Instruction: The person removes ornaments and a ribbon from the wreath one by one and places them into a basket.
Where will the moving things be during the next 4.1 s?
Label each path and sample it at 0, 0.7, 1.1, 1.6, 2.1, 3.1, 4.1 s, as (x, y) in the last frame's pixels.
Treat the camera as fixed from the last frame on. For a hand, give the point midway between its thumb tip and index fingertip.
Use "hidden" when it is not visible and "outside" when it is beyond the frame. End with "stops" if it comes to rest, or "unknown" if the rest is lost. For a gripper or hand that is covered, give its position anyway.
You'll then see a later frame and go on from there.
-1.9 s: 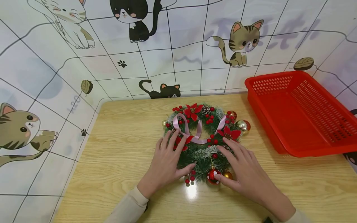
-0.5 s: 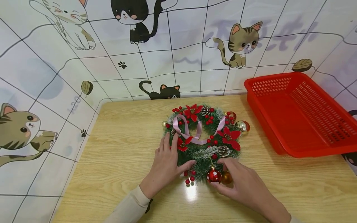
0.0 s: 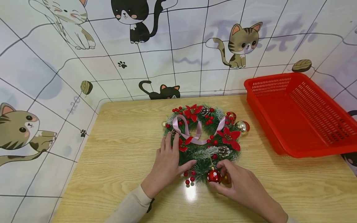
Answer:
red polka-dot bauble: (214, 176) (215, 176) (217, 176) (216, 173) (217, 172) (228, 160) (232, 157)
right hand: (217, 178) (217, 176) (218, 177) (215, 175) (217, 173) (229, 161) (233, 157)

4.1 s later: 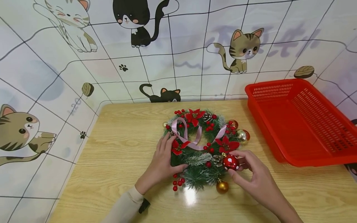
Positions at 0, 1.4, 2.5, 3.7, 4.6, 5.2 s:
red polka-dot bauble: (231, 163) (237, 155) (247, 143) (289, 138) (293, 142) (290, 144)
left hand: (185, 150) (180, 149) (176, 148) (175, 147) (166, 142) (165, 139)
right hand: (232, 163) (237, 156) (249, 143) (292, 138) (294, 142) (293, 144)

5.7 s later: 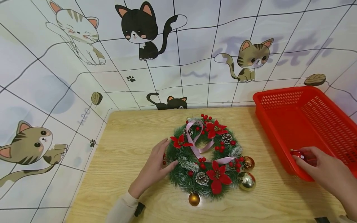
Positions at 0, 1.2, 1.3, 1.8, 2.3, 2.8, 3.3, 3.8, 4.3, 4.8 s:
red polka-dot bauble: (298, 155) (302, 158) (302, 159) (299, 161) (295, 164) stops
left hand: (176, 151) (184, 155) stops
right hand: (301, 155) (299, 160) (299, 159) (292, 156) (242, 176) (220, 190) (209, 196) (205, 199) (200, 200) (198, 200)

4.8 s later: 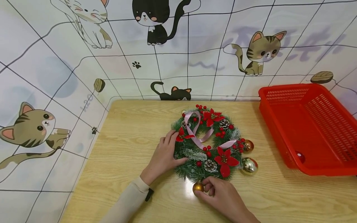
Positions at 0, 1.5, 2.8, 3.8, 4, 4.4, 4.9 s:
small matte gold bauble: (198, 188) (211, 183) (235, 162) (249, 155) (250, 156) (251, 156) (253, 153)
right hand: (201, 190) (211, 187) (236, 166) (250, 159) (250, 158) (251, 158) (254, 155)

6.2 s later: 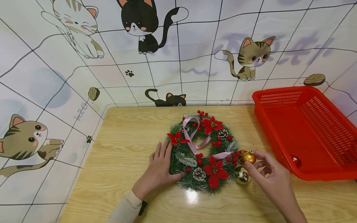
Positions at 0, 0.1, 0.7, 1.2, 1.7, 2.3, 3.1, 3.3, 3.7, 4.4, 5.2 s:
small matte gold bauble: (249, 159) (250, 158) (260, 155) (268, 153) (276, 153) (282, 153) (287, 151) (288, 151) (290, 151) (293, 151) (300, 150)
left hand: (180, 158) (180, 157) (179, 157) (180, 156) (179, 155) (180, 157) (189, 158) stops
right hand: (251, 160) (252, 160) (263, 157) (272, 155) (278, 154) (286, 155) (291, 153) (291, 153) (293, 153) (297, 153) (302, 151)

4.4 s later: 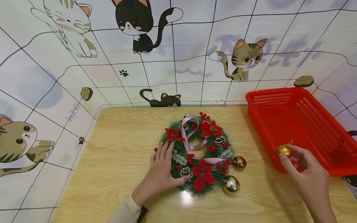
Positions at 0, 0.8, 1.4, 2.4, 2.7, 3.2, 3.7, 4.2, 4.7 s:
small matte gold bauble: (284, 151) (291, 150) (290, 150) (287, 152) (288, 153) (283, 154) (266, 123) stops
right hand: (288, 152) (293, 151) (290, 151) (289, 154) (289, 156) (289, 155) (288, 152) (284, 149) (276, 154)

